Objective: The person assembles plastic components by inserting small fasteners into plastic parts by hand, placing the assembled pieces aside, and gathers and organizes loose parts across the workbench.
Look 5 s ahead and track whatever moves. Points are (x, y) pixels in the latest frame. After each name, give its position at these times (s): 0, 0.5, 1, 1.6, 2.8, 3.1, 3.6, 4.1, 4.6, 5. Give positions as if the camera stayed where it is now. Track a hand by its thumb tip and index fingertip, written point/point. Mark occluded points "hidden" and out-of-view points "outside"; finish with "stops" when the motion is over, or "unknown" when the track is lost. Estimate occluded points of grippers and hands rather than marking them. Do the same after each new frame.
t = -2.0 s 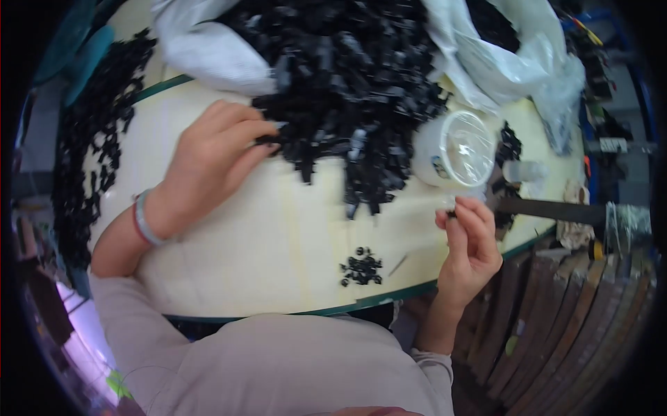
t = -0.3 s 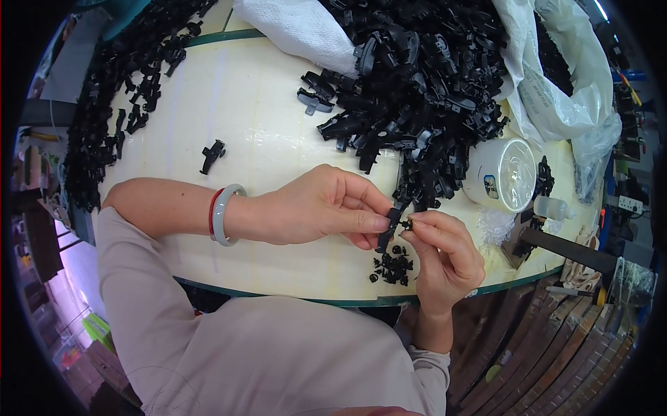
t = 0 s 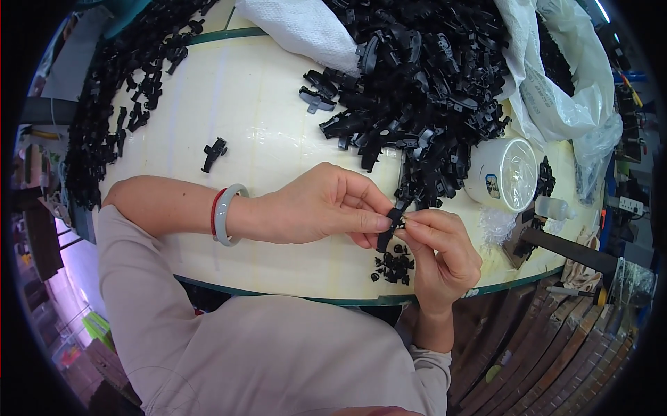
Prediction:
black plastic clip: (389, 229) (385, 224) (300, 185) (162, 114) stops
black plastic clip: (317, 100) (317, 100) (317, 100) (317, 95) (389, 224) (388, 223) (389, 218) (398, 212) stops
small black fastener: (401, 222) (400, 219) (312, 179) hidden hidden hidden hidden hidden hidden hidden
small black fastener: hidden hidden (456, 245) (475, 226) (486, 229) (490, 230) (516, 173) (490, 214) (416, 205) (409, 205)
left hand: (381, 223)/(391, 221) (379, 222)/(382, 216) (292, 190)/(298, 177) (301, 108)/(303, 85) (378, 220)/(393, 206) (377, 220)/(395, 208) (379, 213)/(394, 199) (392, 208)/(405, 193) (393, 209)/(408, 199) (390, 210)/(402, 201)
right hand: (399, 232)/(411, 223) (415, 252)/(422, 235) (457, 250)/(462, 246) (474, 234)/(479, 219) (482, 237)/(490, 223) (486, 240)/(496, 226) (521, 188)/(527, 176) (485, 220)/(498, 208) (418, 216)/(424, 206) (414, 218)/(418, 206)

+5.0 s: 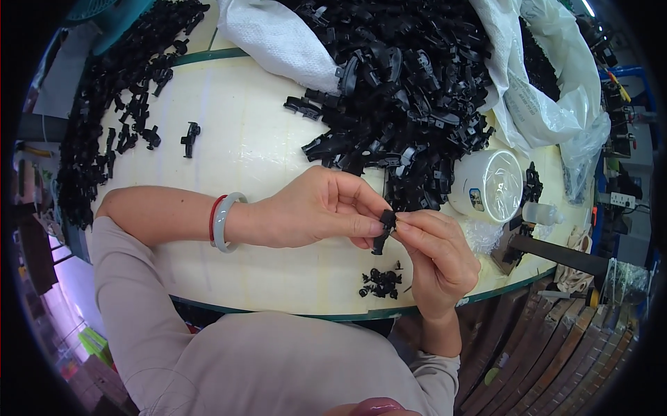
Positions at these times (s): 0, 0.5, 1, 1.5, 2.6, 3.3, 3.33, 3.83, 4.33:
black plastic clip: (384, 231) (382, 227) (264, 173) (188, 131) stops
black plastic clip: (303, 106) (303, 106) (303, 106) (308, 105) (379, 257) (393, 243) stops
small black fastener: (395, 224) (394, 220) (276, 165) hidden hidden hidden hidden hidden hidden
small black fastener: hidden hidden hidden (445, 237) (500, 184) (438, 237) (433, 237) (407, 237) (401, 240)
left hand: (376, 229)/(389, 219) (369, 225)/(383, 210) (258, 174)/(263, 160) (295, 129)/(292, 113) (372, 254)/(380, 248) (385, 237)/(399, 229) (385, 236)/(399, 229) (387, 239)/(396, 234) (383, 243)/(393, 233)
right hand: (401, 236)/(403, 224) (410, 237)/(423, 219) (413, 262)/(414, 254) (442, 247)/(445, 239) (504, 195)/(511, 186) (434, 248)/(447, 236) (430, 247)/(442, 234) (407, 244)/(414, 235) (400, 244)/(409, 235)

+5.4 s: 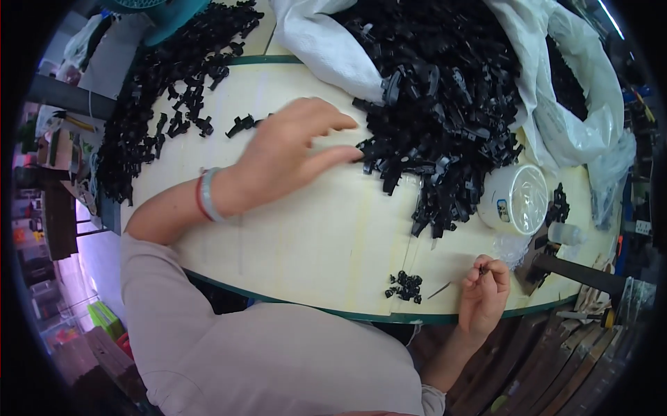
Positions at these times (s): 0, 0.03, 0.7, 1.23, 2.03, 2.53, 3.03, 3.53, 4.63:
black plastic clip: hidden hidden (366, 144) (372, 179) (387, 229) (391, 224) (392, 224) (391, 224) hidden
small black fastener: (484, 270) (487, 269) (515, 249) (484, 242) (426, 228) (404, 219) (403, 218) (402, 218) hidden
left hand: (343, 151)/(343, 124) (351, 153)/(353, 126) (355, 156)/(374, 134) (372, 184)/(382, 181) (384, 227)/(402, 215) (384, 225)/(394, 216) (382, 225)/(393, 214) (383, 225)/(394, 215) (318, 143)/(322, 120)
right hand: (480, 277)/(484, 264) (485, 277)/(489, 263) (512, 258)/(521, 245) (528, 221)/(532, 197) (432, 236)/(430, 222) (411, 227)/(408, 215) (410, 223)/(408, 214) (407, 226)/(408, 215) (452, 281)/(453, 271)

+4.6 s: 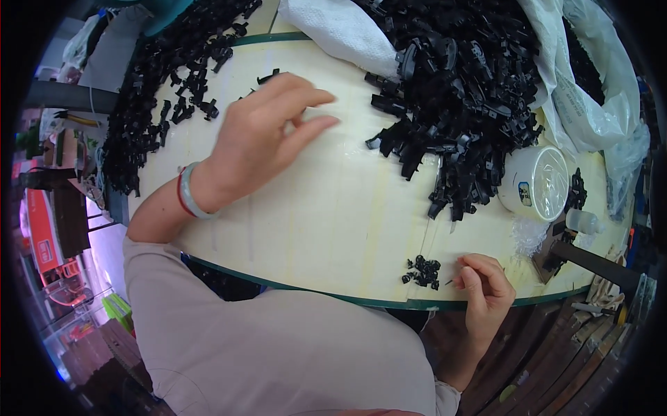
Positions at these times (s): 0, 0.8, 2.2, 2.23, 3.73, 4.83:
black plastic clip: hidden (413, 136) (414, 234) (414, 231) (392, 211) hidden
left hand: (324, 125)/(328, 101) (416, 138)/(410, 125) (406, 236)/(427, 223) (405, 235)/(429, 221) (387, 210)/(396, 205) (410, 228)/(412, 230)
right hand: (466, 269)/(468, 259) (443, 273)/(450, 248) (461, 267)/(472, 261) (464, 267)/(475, 261) unknown

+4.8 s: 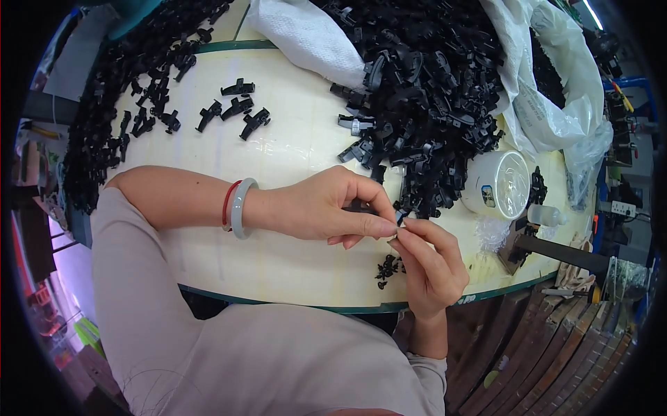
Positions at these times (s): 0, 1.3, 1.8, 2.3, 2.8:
black plastic clip: hidden (382, 233) (392, 220) (394, 224) (394, 227)
small black fastener: (399, 229) (510, 197) (410, 219) stops
left hand: (386, 233)/(386, 235) (380, 234)/(403, 228) (385, 223)/(400, 222) (386, 225)/(400, 226) (390, 226)/(398, 228)
right hand: (394, 240)/(410, 226) (511, 210)/(518, 199) (411, 231)/(419, 219) (408, 230)/(417, 219) (407, 234)/(411, 222)

